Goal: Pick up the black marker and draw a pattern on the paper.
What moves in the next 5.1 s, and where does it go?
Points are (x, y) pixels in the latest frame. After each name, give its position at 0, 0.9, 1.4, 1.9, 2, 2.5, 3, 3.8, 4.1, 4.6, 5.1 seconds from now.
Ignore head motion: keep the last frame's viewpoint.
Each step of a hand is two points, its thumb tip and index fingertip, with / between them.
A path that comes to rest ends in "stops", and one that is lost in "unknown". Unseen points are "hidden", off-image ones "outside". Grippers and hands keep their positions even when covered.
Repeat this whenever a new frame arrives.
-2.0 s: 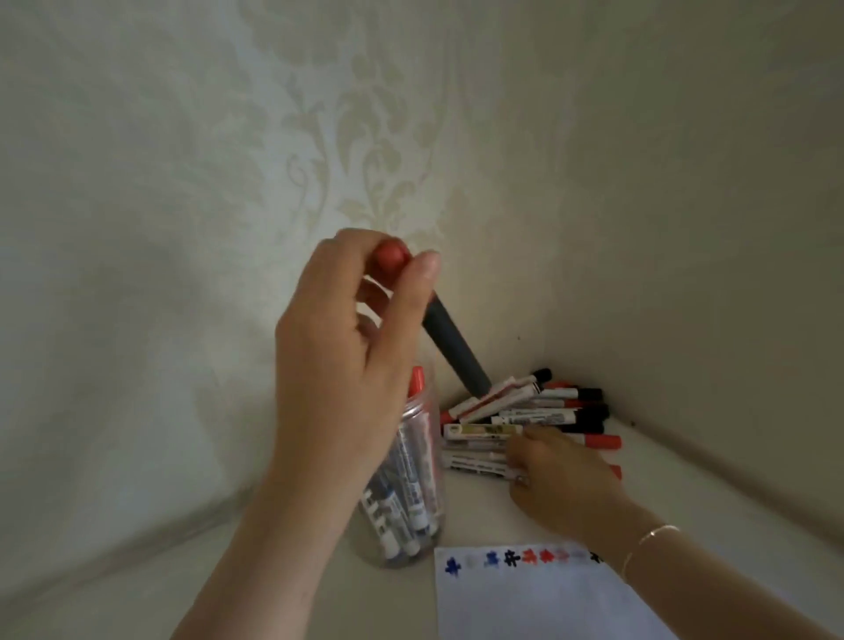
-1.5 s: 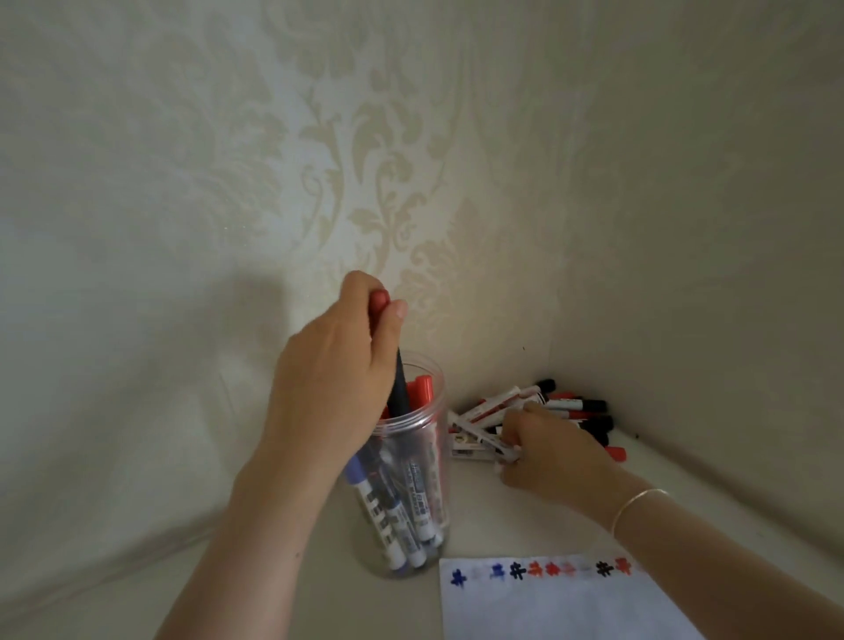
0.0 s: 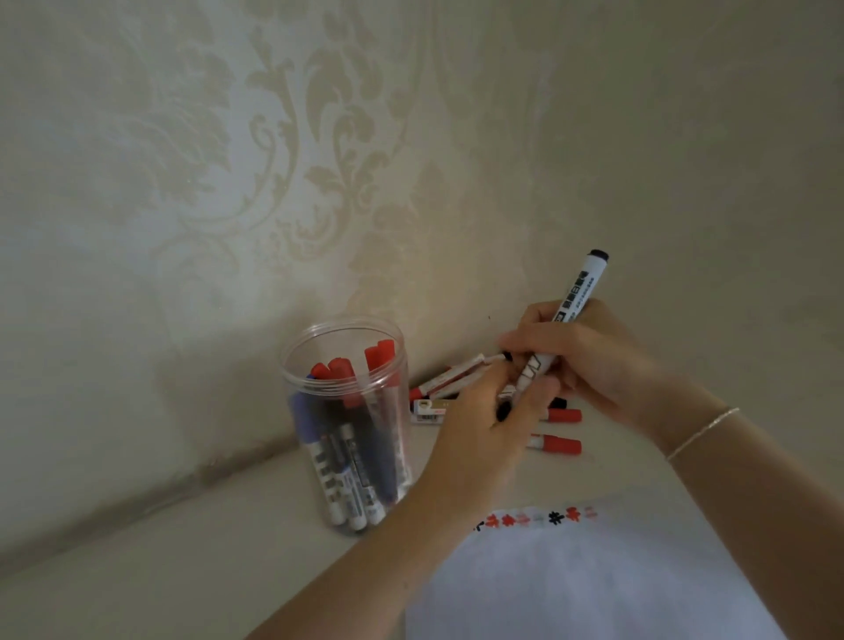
white-barrelled black marker: (555, 329) (669, 373) (655, 451) (647, 448) (649, 448) (652, 449) (650, 447) (680, 449) (666, 454) (628, 463) (601, 456)
black marker cap: (505, 409) (470, 482) (470, 482) (470, 482) (470, 482) (470, 482) (470, 482) (506, 461) (536, 468) (551, 479) (535, 470)
left hand: (561, 373)/(558, 371) (602, 547)/(580, 457) (599, 556)/(585, 465) (595, 555)/(589, 473) (596, 555)/(591, 473) (596, 556)/(590, 474) (596, 556)/(591, 473) (498, 464)/(506, 444) (540, 485)/(540, 467) (550, 495)/(557, 476) (565, 466)/(580, 467)
right hand: (500, 341)/(533, 353) (596, 355)/(608, 375) (611, 458)/(617, 466) (610, 461)/(614, 474) (611, 462)/(618, 473) (607, 463)/(613, 470) (607, 462)/(613, 467) (608, 417)/(633, 451) (626, 418)/(607, 444) (586, 439)/(599, 466) (618, 414)/(591, 449)

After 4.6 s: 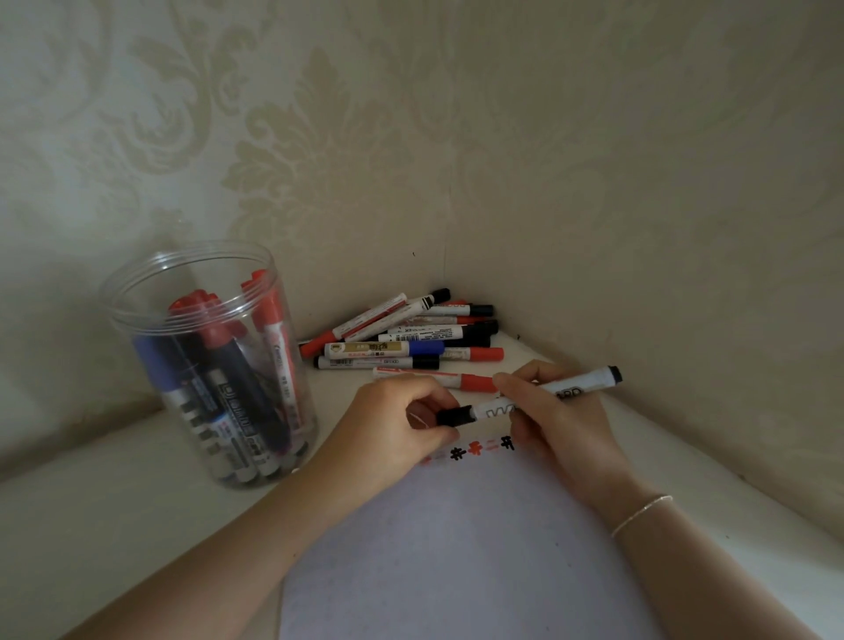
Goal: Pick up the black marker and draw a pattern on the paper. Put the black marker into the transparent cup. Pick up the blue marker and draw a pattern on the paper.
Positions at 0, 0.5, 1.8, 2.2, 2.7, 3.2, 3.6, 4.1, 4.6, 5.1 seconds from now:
white-barrelled black marker: (538, 397) (509, 391) (204, 141) (211, 227) (279, 366) (238, 396) stops
black marker cap: (455, 417) (437, 408) (76, 42) (147, 131) (255, 291) (227, 325) (205, 353) stops
blue marker with gold label: (385, 348) (385, 348) (385, 348) (370, 348) (356, 316) (404, 237) (429, 274) (461, 304) (542, 298) (565, 328)
blue marker cap: (426, 347) (426, 347) (426, 347) (419, 332) (411, 312) (401, 290) (404, 332) (424, 366) (438, 409) (450, 445)
white-barrelled red marker: (437, 380) (437, 380) (437, 380) (437, 380) (437, 380) (437, 380) (437, 380) (437, 380) (424, 436) (407, 406)
red marker cap: (477, 383) (477, 383) (477, 383) (477, 383) (477, 383) (477, 383) (477, 383) (477, 383) (460, 441) (461, 421)
left hand: (459, 433)/(464, 414) (471, 403)/(487, 403) (167, 87)/outside (191, 157)/(166, 82) (277, 246)/(261, 248) (375, 248)/(373, 211) (418, 303)/(420, 312) (474, 348)/(442, 385) (399, 420)/(408, 405) (469, 444)/(495, 418)
right hand: (497, 374)/(509, 401) (526, 346)/(499, 384) (336, 225)/(351, 265) (379, 355)/(363, 325) (348, 321)/(343, 325) (404, 237)/(413, 243) (379, 286)/(402, 288) (423, 300)/(444, 307) (492, 273)/(510, 288) (519, 304)/(532, 316)

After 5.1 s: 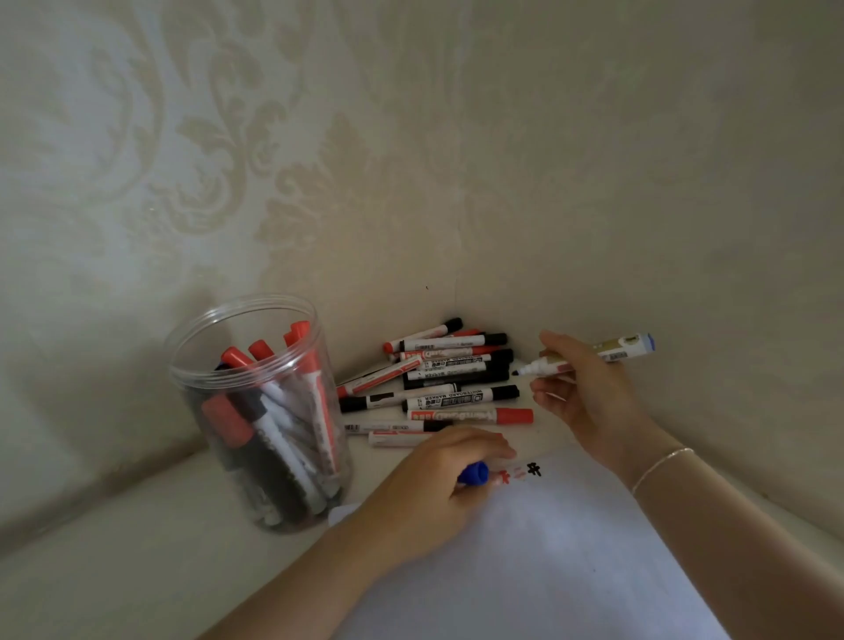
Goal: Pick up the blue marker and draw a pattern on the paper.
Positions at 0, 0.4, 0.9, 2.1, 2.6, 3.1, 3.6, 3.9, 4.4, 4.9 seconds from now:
blue marker with gold label: (583, 358) (610, 408) (591, 413) (597, 412) (623, 402) (555, 417) (550, 427) (533, 435) (522, 442) (520, 454)
blue marker cap: (473, 474) (468, 488) (464, 489) (468, 489) (469, 478) (460, 449) (468, 455) (467, 450) (470, 461) (469, 477)
left hand: (498, 475)/(521, 447) (500, 485)/(520, 461) (500, 487)/(521, 464) (499, 488)/(519, 464) (498, 478)/(506, 456) (482, 455)/(464, 473) (499, 466)/(486, 467) (497, 460)/(499, 439) (513, 470)/(505, 449) (513, 488)/(488, 473)
right hand: (536, 336)/(549, 346) (563, 412)/(582, 422) (549, 418)/(571, 423) (555, 419)/(571, 422) (556, 390)/(583, 401) (556, 395)/(575, 416) (548, 405)/(575, 427) (537, 433)/(535, 433) (544, 395)/(545, 420) (529, 406)/(546, 444)

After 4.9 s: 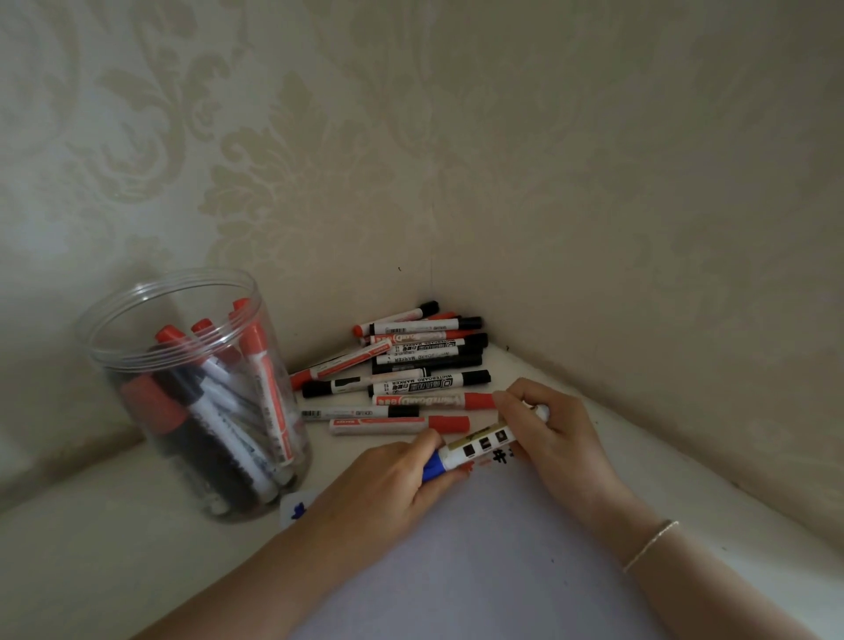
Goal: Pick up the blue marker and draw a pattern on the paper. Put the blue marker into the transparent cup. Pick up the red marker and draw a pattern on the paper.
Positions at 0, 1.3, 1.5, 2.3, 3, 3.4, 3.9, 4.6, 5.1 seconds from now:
blue marker with gold label: (483, 442) (311, 240) (163, 180) (257, 393) (256, 430) stops
blue marker cap: (433, 466) (230, 231) (80, 144) (240, 332) (257, 379) stops
white-barrelled red marker: (398, 425) (398, 425) (398, 425) (339, 323) (339, 313) (410, 289) (457, 334) (551, 338) (573, 356)
red marker cap: (448, 424) (448, 424) (448, 424) (345, 381) (331, 377) hidden hidden (430, 435) (443, 416)
left hand: (471, 479)/(450, 462) (262, 195)/(218, 166) (139, 143)/(19, 89) (238, 271)/(225, 279) (234, 192)/(265, 246) (404, 326)/(396, 298) (443, 358)/(453, 391) (446, 445)/(446, 399) (485, 461)/(517, 435)
right hand: (495, 393)/(510, 432) (351, 188)/(367, 245) (329, 286)/(342, 326) (334, 268)/(336, 254) (348, 245)/(347, 235) (431, 237)/(422, 234) (406, 322)/(441, 343) (530, 302)/(547, 330) (519, 349)/(530, 352)

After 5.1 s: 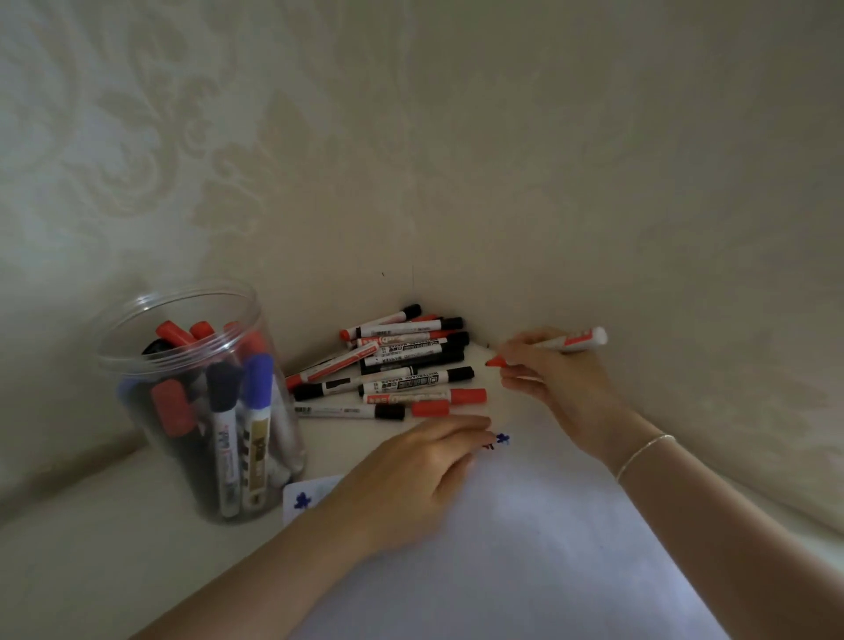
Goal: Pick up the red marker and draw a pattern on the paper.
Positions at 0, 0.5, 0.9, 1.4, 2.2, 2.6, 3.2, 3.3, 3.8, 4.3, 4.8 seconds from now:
white-barrelled red marker: (547, 348) (570, 375) (559, 377) (561, 377) (560, 379) (555, 381) (584, 384) (592, 378) (588, 369) (582, 364) (559, 374)
red marker cap: (430, 409) (430, 409) (430, 409) (430, 409) (430, 409) (430, 409) (435, 411) (432, 411) (462, 427) (509, 477) (510, 481)
left hand: (473, 448)/(500, 423) (518, 512)/(537, 442) (519, 511)/(537, 441) (518, 512)/(537, 442) (517, 511)/(534, 441) (517, 510)/(534, 440) (426, 427)/(430, 407) (421, 437)/(425, 409) (461, 441)/(457, 433) (509, 479)/(519, 456) (504, 481)/(513, 473)
right hand: (499, 344)/(509, 346) (536, 384)/(551, 396) (527, 392)/(538, 400) (534, 393)/(547, 403) (528, 394)/(537, 403) (529, 394)/(546, 403) (517, 364)/(539, 379) (523, 358)/(547, 389) (538, 338)/(534, 387) (519, 357)/(536, 386) (516, 391)/(534, 400)

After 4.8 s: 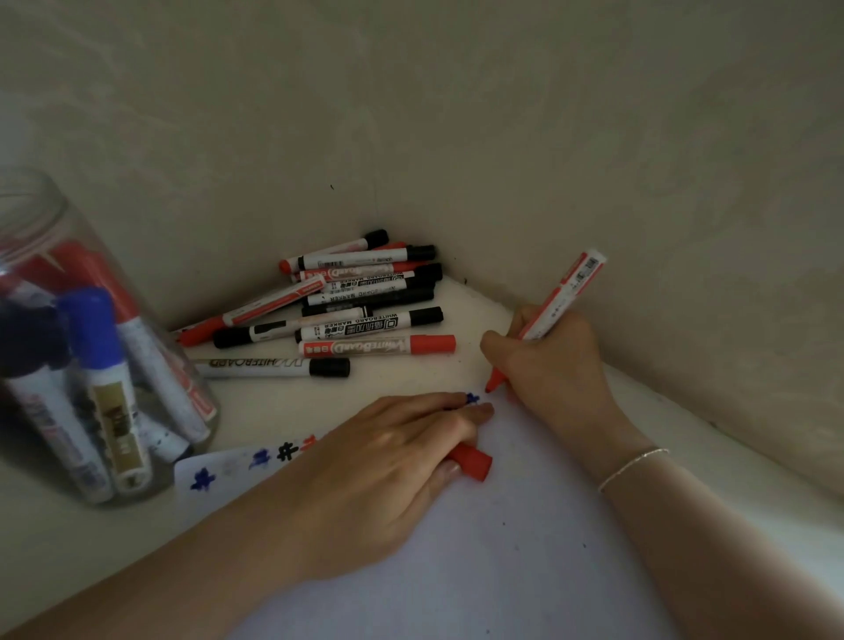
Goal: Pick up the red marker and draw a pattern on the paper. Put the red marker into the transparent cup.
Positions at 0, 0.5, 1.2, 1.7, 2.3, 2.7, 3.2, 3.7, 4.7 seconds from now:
white-barrelled red marker: (546, 321) (547, 323) (541, 327) (541, 325) (541, 336) (537, 333) (498, 355) (461, 369) outside
red marker cap: (470, 461) (467, 462) (467, 462) (463, 454) (418, 377) (418, 379) (421, 387) (392, 393) outside
left hand: (463, 459)/(479, 445) (463, 460)/(477, 447) (465, 459)/(472, 454) (467, 455)/(478, 448) (419, 393)/(425, 380) (418, 392)/(424, 380) (427, 396)/(433, 384) (422, 389)/(434, 393) outside
right hand: (492, 340)/(514, 351) (489, 341)/(505, 355) (492, 348)/(510, 360) (493, 339)/(512, 357) (494, 309)/(523, 343) (496, 310)/(527, 336) (450, 339)/(485, 353) (474, 316)/(503, 340) (287, 151)/(272, 228)

